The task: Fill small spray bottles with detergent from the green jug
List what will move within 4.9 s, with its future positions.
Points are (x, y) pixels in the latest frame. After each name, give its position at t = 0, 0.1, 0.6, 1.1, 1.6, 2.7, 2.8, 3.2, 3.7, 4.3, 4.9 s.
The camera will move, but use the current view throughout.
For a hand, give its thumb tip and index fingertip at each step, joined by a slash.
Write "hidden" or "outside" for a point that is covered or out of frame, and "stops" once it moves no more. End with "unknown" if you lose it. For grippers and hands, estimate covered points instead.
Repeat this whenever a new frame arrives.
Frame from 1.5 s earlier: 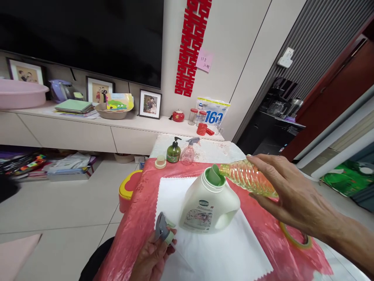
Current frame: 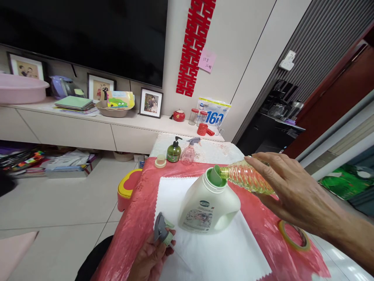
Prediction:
yellow ribbed spray bottle body: (250, 176) (250, 176) (248, 174) (247, 172) (246, 170) (273, 186) (278, 211) (233, 267) (216, 275) (213, 280) outside
gray trigger spray head: (162, 229) (162, 229) (162, 230) (162, 230) (162, 230) (162, 229) (162, 226) (159, 223) (176, 238) (182, 245) (183, 242)
left hand: (165, 241)/(164, 228) (165, 241)/(164, 228) (165, 241)/(165, 229) (165, 241)/(165, 229) (165, 242)/(164, 229) (168, 238)/(168, 228) (166, 237)/(166, 227) (164, 232)/(162, 224) (184, 254)/(182, 238) (194, 267)/(188, 244) (190, 269)/(190, 250)
right hand: (267, 183)/(249, 163) (268, 182)/(249, 162) (266, 179)/(248, 161) (267, 173)/(246, 160) (263, 167)/(242, 160) (273, 200)/(267, 168) (275, 227)/(269, 188) outside/(232, 246) outside/(220, 250) outside/(218, 253) outside/(214, 261)

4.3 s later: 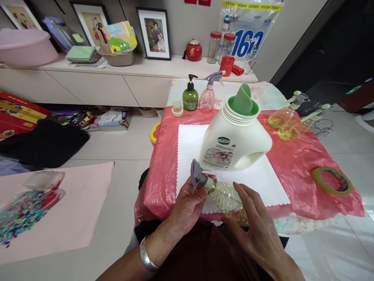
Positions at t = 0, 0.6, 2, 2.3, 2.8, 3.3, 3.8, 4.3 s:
yellow ribbed spray bottle body: (228, 201) (226, 209) (220, 209) (220, 207) (220, 208) (220, 212) stops
left hand: (210, 190)/(206, 175) (206, 191)/(206, 179) (206, 188)/(205, 176) (204, 185)/(206, 176) (206, 185)/(206, 175) (206, 190)/(204, 180) (203, 188)/(210, 181) (205, 186)/(210, 178)
right hand: (229, 213)/(234, 184) (229, 222)/(230, 189) (222, 222)/(224, 190) (225, 220)/(223, 190) (226, 219)/(223, 190) (230, 225)/(219, 192) stops

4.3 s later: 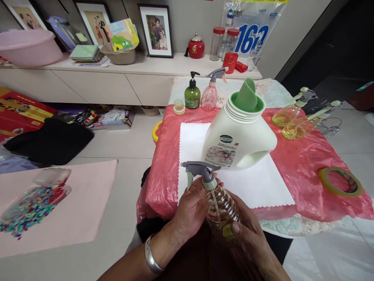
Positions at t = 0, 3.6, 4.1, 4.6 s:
yellow ribbed spray bottle body: (221, 211) (195, 103) stops
gray trigger spray head: (200, 170) (197, 80) stops
yellow ribbed spray bottle body: (297, 128) (297, 128) (301, 126) (307, 153)
gray trigger spray head: (324, 112) (324, 112) (322, 111) (366, 125)
right hand: (234, 224)/(220, 190) (307, 143)/(317, 141) (299, 122)/(302, 122) (301, 154)/(303, 144)

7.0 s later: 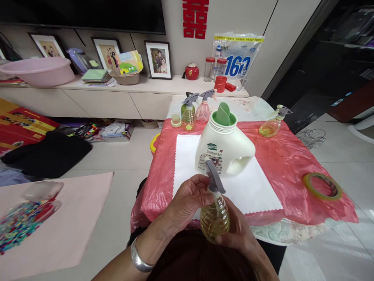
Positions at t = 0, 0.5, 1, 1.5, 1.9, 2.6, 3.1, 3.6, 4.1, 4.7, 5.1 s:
yellow ribbed spray bottle body: (215, 218) (213, 218) (236, 223) (259, 182) (285, 139) (272, 115) (270, 113) (267, 109) (266, 107) (268, 106) (271, 103)
gray trigger spray head: (214, 178) (206, 174) (162, 150) (177, 160) (176, 160) stops
left hand: (218, 199)/(213, 184) (212, 191)/(214, 180) (170, 158)/(171, 155) (186, 168)/(184, 167) (185, 169)/(184, 168) stops
right hand: (218, 241)/(211, 194) (215, 242)/(211, 195) (245, 243)/(236, 200) unknown

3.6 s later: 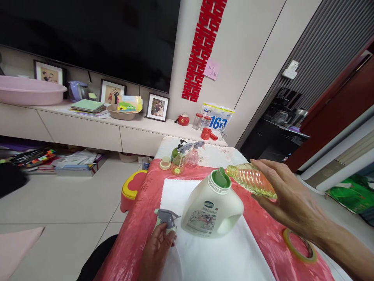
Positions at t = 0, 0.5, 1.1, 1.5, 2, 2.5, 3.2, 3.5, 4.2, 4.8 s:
yellow ribbed spray bottle body: (253, 180) (253, 178) (254, 177) (255, 176) (257, 175) (257, 175) (254, 175) (250, 175) (247, 174) (247, 171)
right hand: (259, 187)/(253, 164) (260, 185)/(253, 163) (263, 185)/(253, 162) (266, 183)/(255, 161) (267, 182)/(255, 161) (268, 181)/(256, 161) (272, 182)/(253, 161) (271, 183)/(249, 163) (266, 176)/(247, 163) (269, 174)/(242, 161)

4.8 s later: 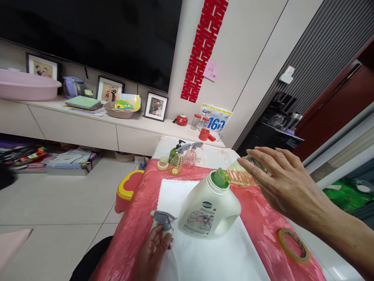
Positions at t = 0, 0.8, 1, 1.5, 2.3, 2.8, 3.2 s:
yellow ribbed spray bottle body: (245, 172) (244, 168) (246, 171) (258, 258) outside outside outside
gray trigger spray head: (163, 220) (162, 220) (163, 220) (163, 218) (159, 223) (184, 245) (185, 249)
left hand: (170, 233)/(166, 229) (169, 233)/(165, 230) (170, 232)/(165, 228) (172, 224)/(168, 224) (172, 233)/(167, 225) (195, 265)/(190, 248) (195, 268)/(191, 249)
right hand: (267, 175)/(241, 162) (257, 172)/(237, 165) (260, 174)/(240, 165) (253, 265)/(252, 223) outside/(222, 269) outside/(217, 266) outside/(215, 268)

